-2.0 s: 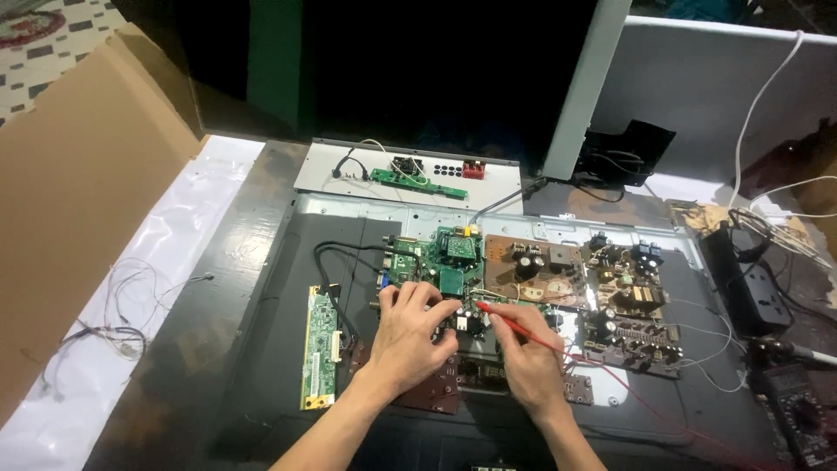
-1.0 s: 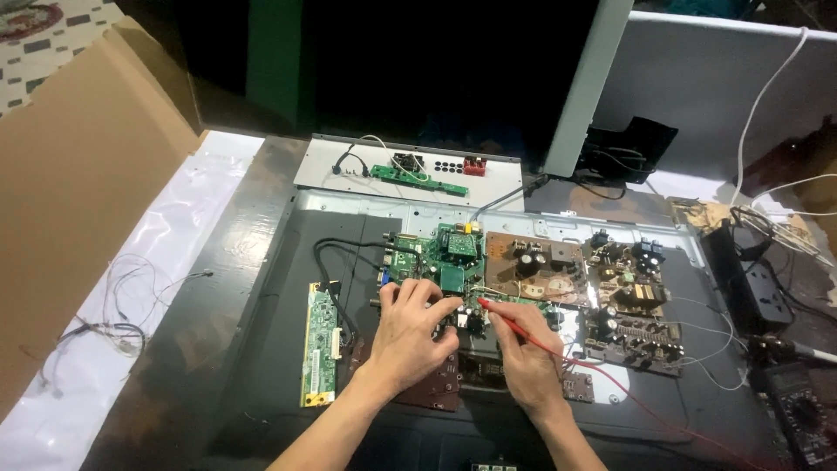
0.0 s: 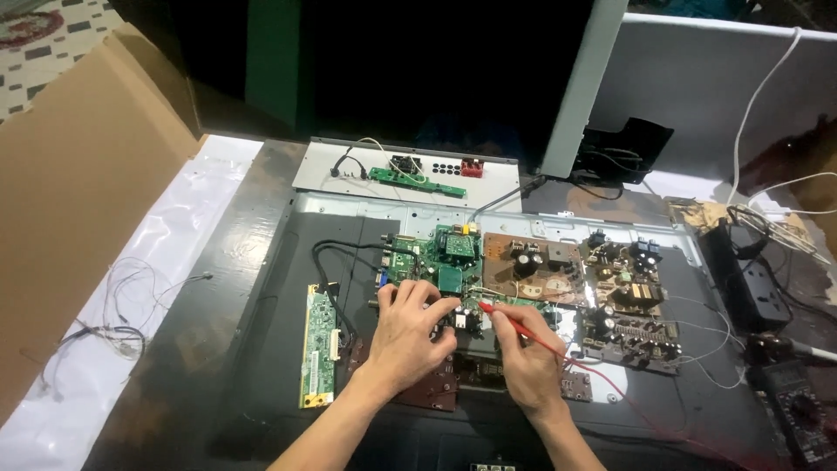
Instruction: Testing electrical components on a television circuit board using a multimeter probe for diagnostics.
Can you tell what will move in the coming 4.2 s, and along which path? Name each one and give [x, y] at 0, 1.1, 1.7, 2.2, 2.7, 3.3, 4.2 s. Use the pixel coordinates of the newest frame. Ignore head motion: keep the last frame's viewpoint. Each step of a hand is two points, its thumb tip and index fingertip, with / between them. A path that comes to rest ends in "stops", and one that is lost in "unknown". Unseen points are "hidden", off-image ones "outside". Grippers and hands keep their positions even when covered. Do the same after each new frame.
right hand: [497, 317]/[490, 307] [514, 313]/[501, 329] [514, 313]/[502, 328] [513, 314]/[501, 328] [511, 315]/[500, 328] [496, 326]/[491, 338] [505, 320]/[494, 327]

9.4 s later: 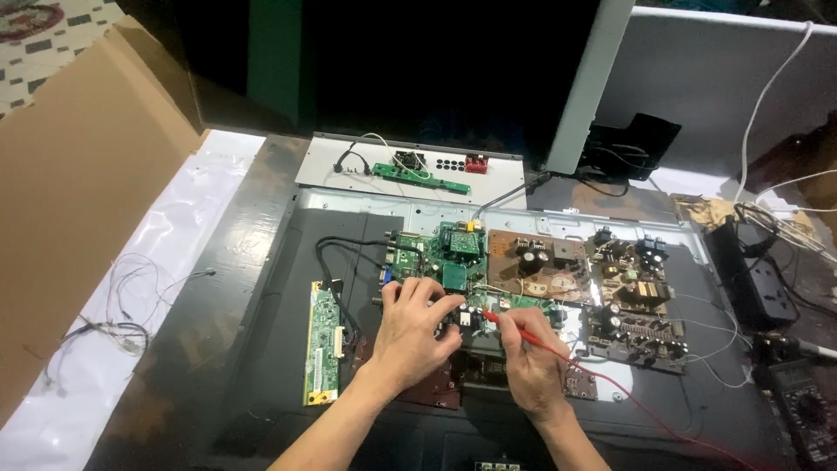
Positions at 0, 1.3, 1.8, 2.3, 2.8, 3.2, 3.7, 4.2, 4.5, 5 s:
right hand: [503, 320]/[495, 326] [512, 316]/[508, 319] [504, 317]/[498, 313] [504, 318]/[498, 314] [495, 318]/[488, 307] [489, 322]/[485, 312] [492, 322]/[485, 310] stops

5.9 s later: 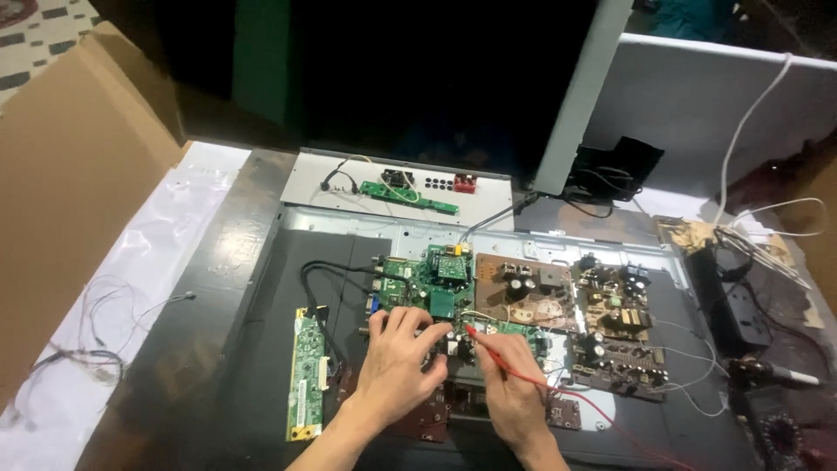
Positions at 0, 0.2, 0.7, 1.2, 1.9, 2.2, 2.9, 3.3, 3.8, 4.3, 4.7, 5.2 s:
right hand: [480, 348]/[472, 335] [483, 349]/[472, 336] [488, 349]/[485, 348] [482, 352]/[476, 343] [484, 351]/[478, 346] [483, 353]/[478, 342] [478, 355]/[473, 339] [480, 355]/[472, 340] [478, 355]/[470, 342] [487, 350]/[482, 335] stops

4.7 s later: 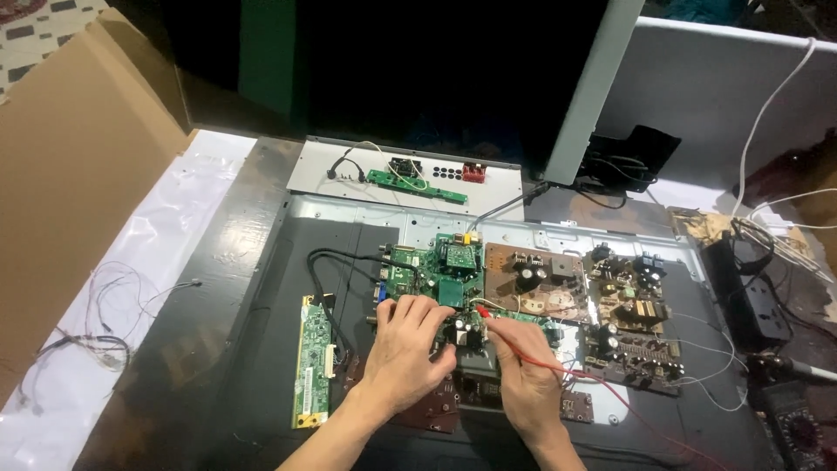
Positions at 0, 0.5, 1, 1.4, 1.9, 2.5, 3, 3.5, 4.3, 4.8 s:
right hand: [494, 337]/[486, 320] [497, 336]/[491, 320] [496, 335]/[487, 316] [501, 333]/[491, 323] [503, 336]/[493, 330] [495, 335]/[484, 327] [507, 329]/[490, 334] [513, 328]/[497, 328] [505, 332]/[493, 323] [505, 331]/[492, 321]

